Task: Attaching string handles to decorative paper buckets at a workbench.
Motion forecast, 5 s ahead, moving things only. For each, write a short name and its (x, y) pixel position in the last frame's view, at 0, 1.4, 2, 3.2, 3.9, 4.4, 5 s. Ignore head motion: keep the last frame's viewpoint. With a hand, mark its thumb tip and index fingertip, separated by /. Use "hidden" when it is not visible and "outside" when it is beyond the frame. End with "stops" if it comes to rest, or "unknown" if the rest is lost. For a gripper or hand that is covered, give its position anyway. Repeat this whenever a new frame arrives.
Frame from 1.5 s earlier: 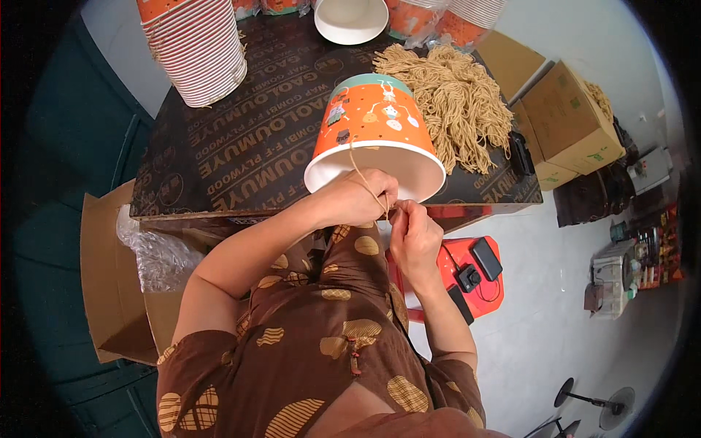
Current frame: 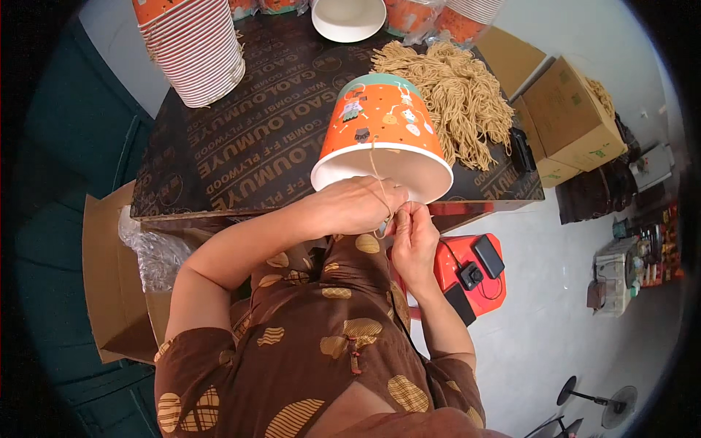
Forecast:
orange patterned paper bucket: (381, 137) (366, 138) stops
tan string handle: (382, 188) (366, 186) (365, 188) (363, 193) (350, 187) (360, 177) (349, 188)
left hand: (389, 209)/(386, 204) (378, 200)/(373, 207) (372, 206)/(375, 212) (377, 216)/(371, 214) (370, 209)/(371, 206) (364, 208)/(362, 201) (371, 211)/(369, 208)
right hand: (401, 210)/(398, 212) (383, 220)/(386, 215) (384, 224)/(385, 215) (381, 221)/(384, 215) (396, 215)/(394, 197) (393, 215)/(390, 205) (393, 219)/(393, 203)

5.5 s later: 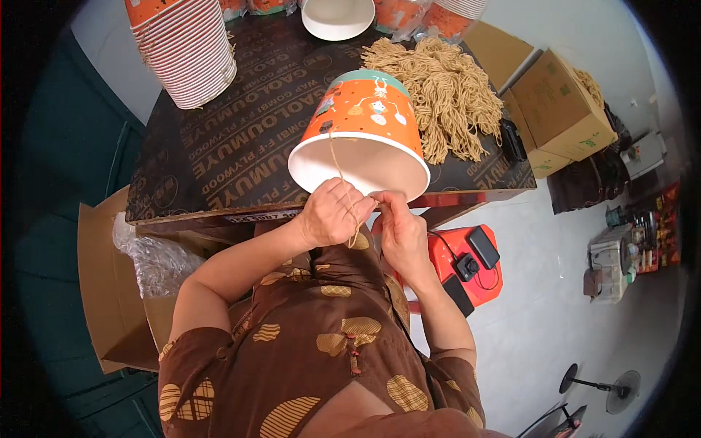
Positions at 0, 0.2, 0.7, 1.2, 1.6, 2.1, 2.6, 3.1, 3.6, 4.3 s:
orange patterned paper bucket: (361, 134) (362, 136) (369, 139) (368, 142) (361, 138) (352, 138) (360, 139) (374, 145) (375, 144) (341, 136)
tan string handle: (344, 184) (344, 186) (357, 186) (364, 187) (359, 180) (359, 178) (367, 186) (377, 194) (382, 204) (352, 181)
left hand: (366, 208)/(366, 203) (367, 208)/(366, 204) (361, 205)/(364, 201) (358, 199)/(358, 200) (359, 193)/(352, 193) (375, 196)/(374, 199) (375, 200)/(371, 195) (373, 208)/(372, 202) (359, 212)/(366, 207) (355, 204)/(354, 209)
right hand: (384, 209)/(378, 197) (384, 208)/(380, 197) (380, 212)/(384, 203) (385, 221)/(383, 213) (387, 220)/(386, 213) (385, 216)/(384, 211) (379, 217)/(381, 213) (379, 215)/(380, 229) (382, 214)/(383, 225) (380, 226)/(387, 203)

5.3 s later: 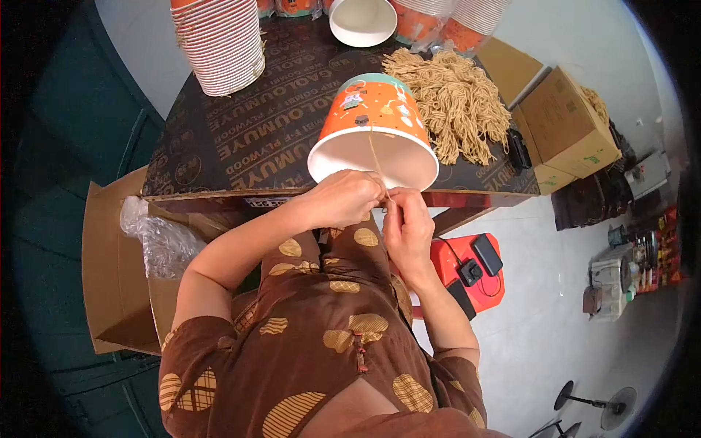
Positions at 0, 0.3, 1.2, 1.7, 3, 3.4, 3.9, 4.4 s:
orange patterned paper bucket: (373, 132) (360, 169) (344, 248) (354, 257) stops
tan string handle: (379, 170) (386, 196) (363, 236) (365, 246) (361, 256) stops
left hand: (377, 203)/(373, 202) (368, 251)/(365, 244) (362, 273)/(360, 273) (370, 295)/(368, 299) (367, 284)/(370, 284) (359, 288)/(357, 288) (356, 297)/(352, 298) (355, 296)/(352, 298)
right hand: (390, 200)/(394, 202) (398, 244)/(399, 249) (387, 255)/(382, 253) (392, 278)/(380, 262) (371, 294)/(376, 293) stops

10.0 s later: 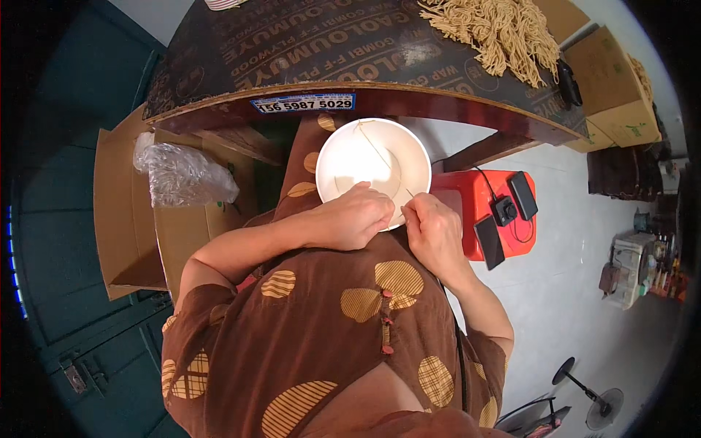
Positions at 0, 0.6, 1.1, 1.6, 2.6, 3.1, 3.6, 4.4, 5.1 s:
orange patterned paper bucket: (373, 174) (366, 174) (352, 176) (228, 183) hidden hidden hidden hidden hidden
tan string handle: (392, 173) (392, 186) (382, 188) (229, 192) hidden hidden hidden hidden hidden
left hand: (383, 224)/(378, 227) (388, 159)/(393, 151) (377, 140)/(375, 137) (193, 138)/(189, 132) unknown
right hand: (408, 211)/(412, 211) (392, 215)/(399, 216) (388, 220)/(395, 218) (428, 193)/(418, 187) (479, 77)/(475, 80) stops

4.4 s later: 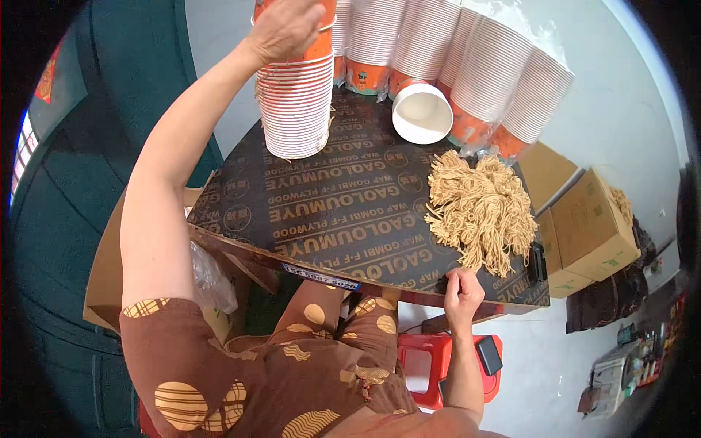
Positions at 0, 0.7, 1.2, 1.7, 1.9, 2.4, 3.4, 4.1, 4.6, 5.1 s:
orange patterned paper bucket: (298, 13) (293, 26) (294, 33) (292, 50) stops
left hand: (310, 23)/(313, 9) outside outside (291, 28)/(288, 11) (328, 116)/(330, 99) (331, 243)/(329, 234) (333, 245)/(325, 241) outside unknown

